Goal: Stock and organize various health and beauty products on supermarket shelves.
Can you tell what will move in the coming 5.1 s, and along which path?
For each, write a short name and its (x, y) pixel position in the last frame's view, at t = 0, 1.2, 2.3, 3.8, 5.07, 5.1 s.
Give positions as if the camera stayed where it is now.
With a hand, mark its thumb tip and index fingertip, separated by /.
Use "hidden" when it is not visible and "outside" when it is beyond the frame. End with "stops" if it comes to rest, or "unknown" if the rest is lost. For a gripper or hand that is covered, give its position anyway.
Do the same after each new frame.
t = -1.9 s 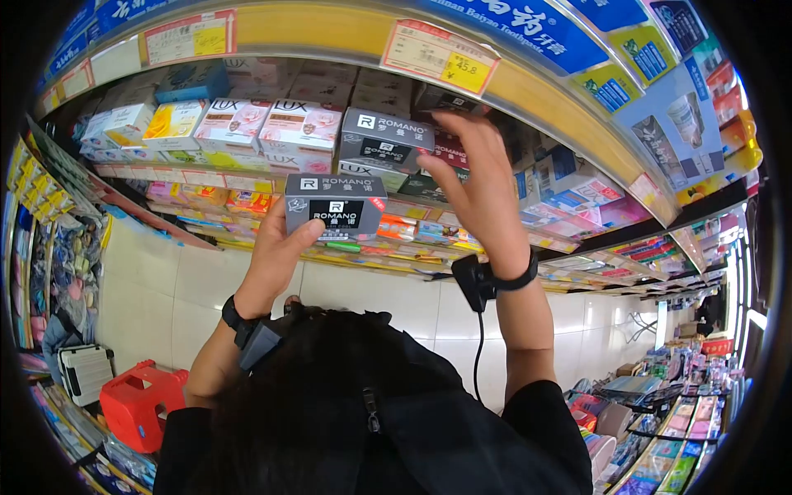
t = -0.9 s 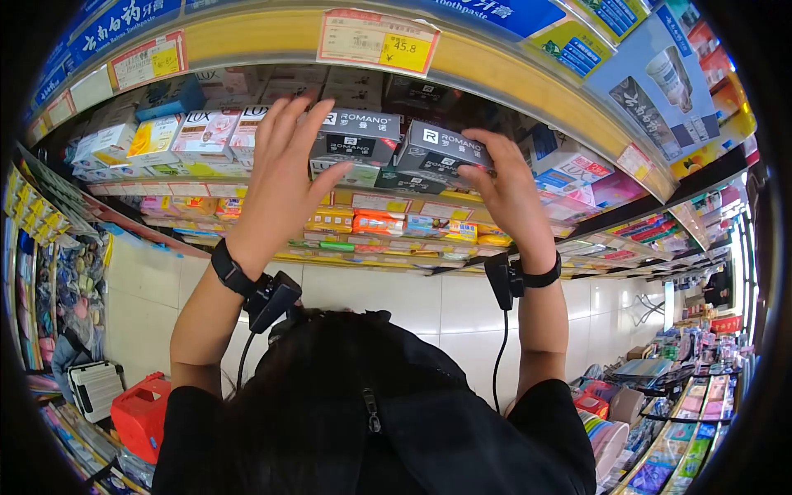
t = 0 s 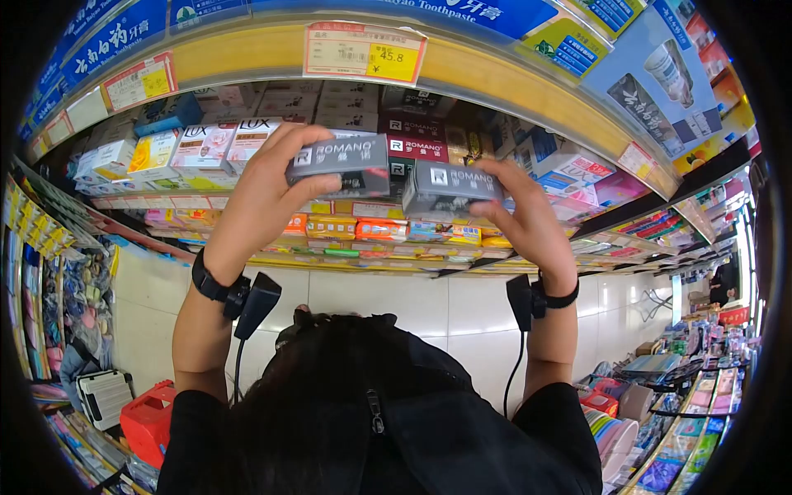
grey Romano soap box: (452, 192) (476, 146) (423, 120) (420, 105) stops
grey Romano soap box: (340, 166) (356, 146) (369, 161) (431, 135) (389, 124) (389, 124)
left hand: (329, 186)/(327, 141) (352, 161)/(346, 125) (364, 175)/(359, 137) (400, 174)/(392, 138) (285, 240)/(288, 225) (281, 239)/(285, 224)
right hand: (476, 209)/(481, 167) (491, 165)/(500, 130) (457, 132)/(467, 105) (458, 150)/(468, 128) (277, 164)/(277, 107) (275, 164)/(276, 107)

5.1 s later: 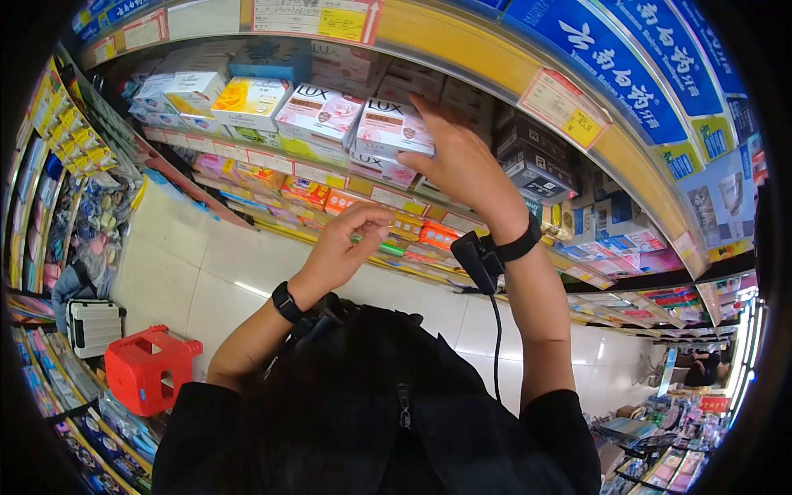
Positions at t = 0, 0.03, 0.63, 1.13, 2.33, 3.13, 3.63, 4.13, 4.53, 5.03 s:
pink LUX soap box: (396, 131) (395, 129) (385, 222) (348, 212) (342, 212) (356, 219) (361, 219) (369, 224) (384, 235) (399, 250)
green LUX soap box: (454, 177) (454, 177) (454, 177) (445, 185) (393, 131) stops
green LUX soap box: (460, 153) (460, 153) (460, 153) (460, 153) (464, 152) (464, 153) (467, 214) (442, 176) (447, 183) (447, 183)
left hand: (384, 233)/(390, 218) (380, 230)/(387, 216) (369, 235)/(381, 208) (334, 226)/(344, 196) (332, 231)/(343, 199) (345, 234)/(355, 209) (349, 235)/(361, 207) (356, 238)/(366, 211) (370, 249)/(374, 220) (384, 262)/(385, 232)
right hand: (405, 157)/(417, 100) (403, 157)/(415, 100) (408, 260)/(416, 197) (456, 206)/(462, 168) (472, 140)/(482, 118) (464, 169)/(475, 143) (479, 219)/(491, 197) (456, 187)/(459, 161) (455, 189)/(455, 163) (470, 157)/(476, 134)

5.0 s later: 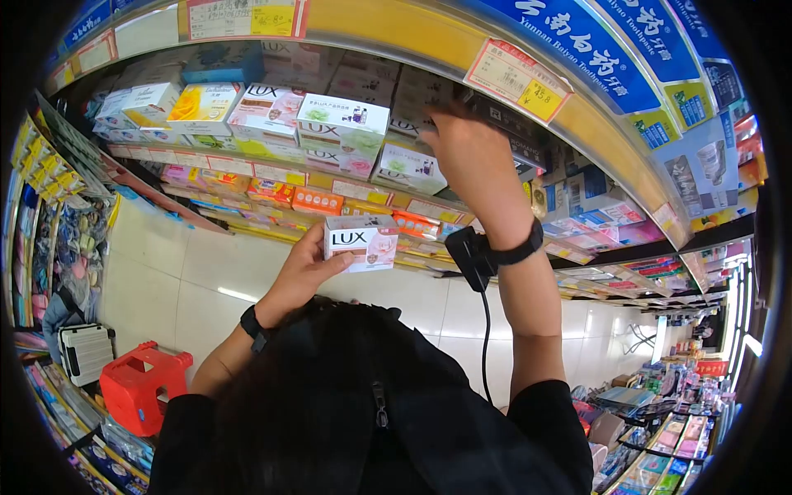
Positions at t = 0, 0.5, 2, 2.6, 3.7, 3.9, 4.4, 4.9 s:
green LUX soap box: (343, 124) (343, 124) (343, 124) (343, 124) (354, 118) (386, 102) (415, 110) (425, 140)
pink LUX soap box: (267, 111) (267, 111) (267, 111) (267, 111) (276, 115) (282, 112) (292, 98) (344, 125)
left hand: (350, 256)/(349, 226) (341, 254)/(340, 223) (393, 242)/(400, 213) (389, 236)/(398, 212) (275, 142)/(275, 88) (264, 146)/(277, 88) (282, 130)/(287, 64) (332, 159)/(344, 96)
right hand: (428, 141)/(433, 116) (427, 132)/(427, 118) (440, 115)/(449, 86) (445, 103)/(455, 77) (383, 138)/(390, 93) (412, 128)/(418, 85) (441, 133)/(452, 95) (454, 160)/(458, 121)

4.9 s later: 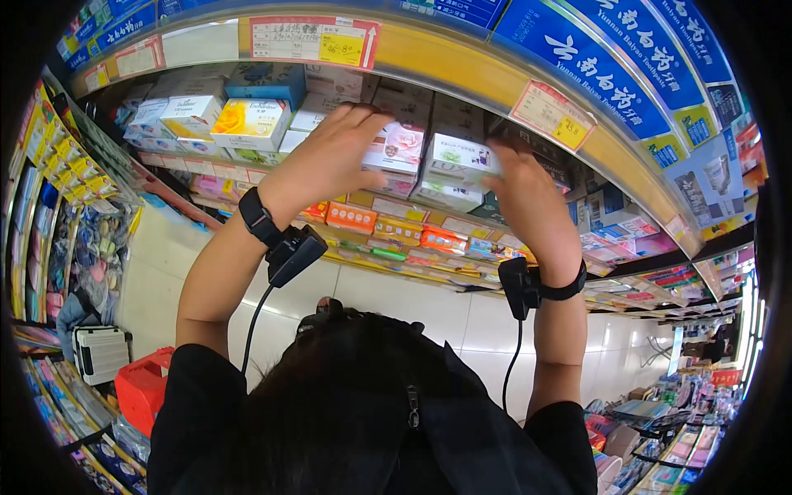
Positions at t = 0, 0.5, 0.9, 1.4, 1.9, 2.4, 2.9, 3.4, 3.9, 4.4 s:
left hand: (377, 178)/(389, 119) (392, 179)/(401, 122) (388, 178)/(401, 124) (378, 182)/(376, 107) (380, 165)/(384, 110) (378, 175)/(390, 107) (379, 175)/(395, 114) (381, 176)/(392, 116) (381, 175)/(390, 117) (383, 139)/(378, 106)
right hand: (490, 181)/(493, 145) (499, 186)/(501, 148) (489, 190)/(492, 154) (483, 197)/(493, 147) (482, 194)/(489, 152) (482, 190)/(488, 155) (481, 193)/(485, 153) (480, 188)/(485, 153) (481, 185)/(486, 150) (480, 160)/(481, 140)

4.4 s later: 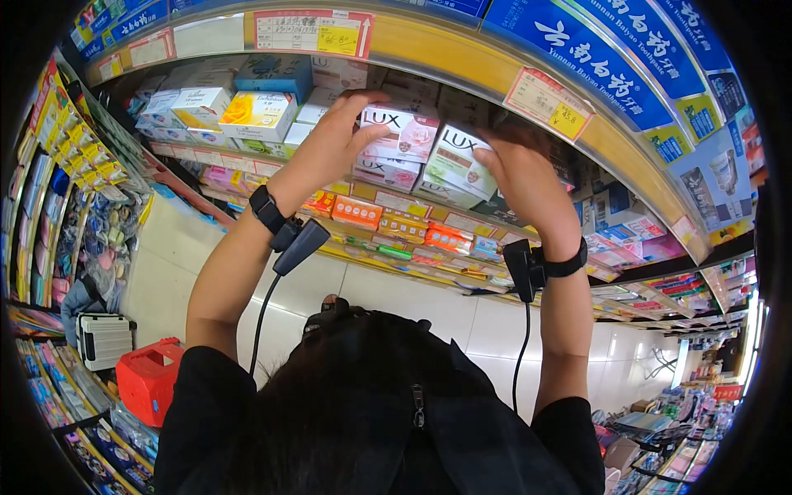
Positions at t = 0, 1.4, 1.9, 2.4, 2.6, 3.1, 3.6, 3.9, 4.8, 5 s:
pink LUX soap box: (339, 73) (339, 73) (339, 73) (339, 73) (339, 73) (336, 77) (320, 123) (297, 150) (327, 261) (333, 270)
left hand: (385, 132)/(381, 99) (396, 165)/(399, 109) (384, 170)/(405, 112) (376, 169)/(394, 99) (342, 186)/(346, 121) (296, 211)/(296, 161) (297, 209)/(301, 158) (287, 177)/(304, 156) (312, 270)/(331, 234) (327, 275)/(340, 243)
right hand: (481, 153)/(482, 135) (472, 187)/(468, 134) (472, 190)/(468, 136) (447, 158)/(461, 103) (405, 114)/(421, 70) (358, 70)/(365, 48) (340, 107)/(357, 106) (321, 140)/(332, 119) (334, 297)/(371, 237) (345, 321)/(364, 258)

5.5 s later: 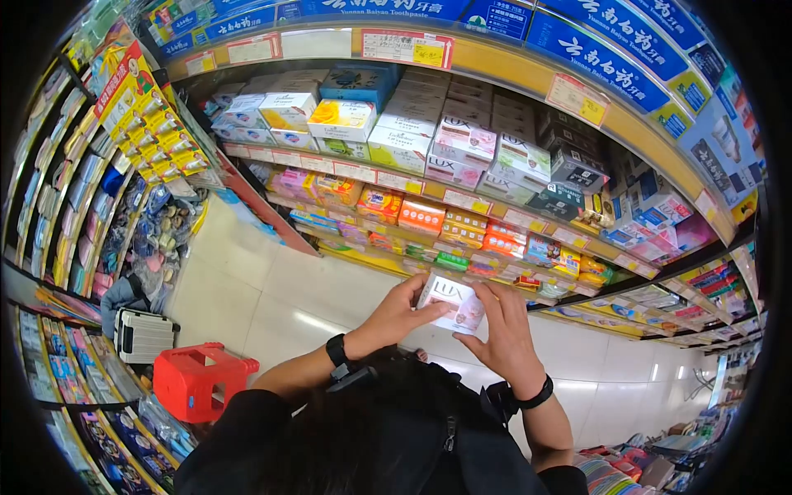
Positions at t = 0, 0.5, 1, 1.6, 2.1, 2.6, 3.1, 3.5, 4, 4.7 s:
pink LUX soap box: (450, 303) (414, 180) (389, 117) (371, 111) (354, 105) stops
yellow rose Enchanteur soap box: (342, 119) (342, 119) (342, 119) (342, 119) (329, 120) (305, 134) (299, 105) (296, 104) (249, 91) (249, 91)
yellow rose Enchanteur soap box: (287, 110) (287, 110) (287, 110) (287, 110) (287, 110) (287, 110) (287, 110) (287, 110) (286, 110) (282, 148)
left hand: (448, 307)/(447, 287) (399, 201)/(400, 165) (332, 168)/(343, 146) (313, 150)/(323, 146) (322, 130)/(337, 135) (307, 152)/(319, 148) (311, 148)/(326, 142) (307, 144)/(324, 140) (306, 154)/(322, 149) (272, 162)/(283, 151)
right hand: (462, 335)/(479, 283) (444, 218)/(441, 156) (415, 146)/(420, 104) (349, 137)/(343, 97) (348, 146)/(336, 120) (329, 164)/(316, 114) (339, 137)/(333, 95) (347, 137)/(343, 103) (301, 115)/(307, 90) (280, 142)/(294, 125)

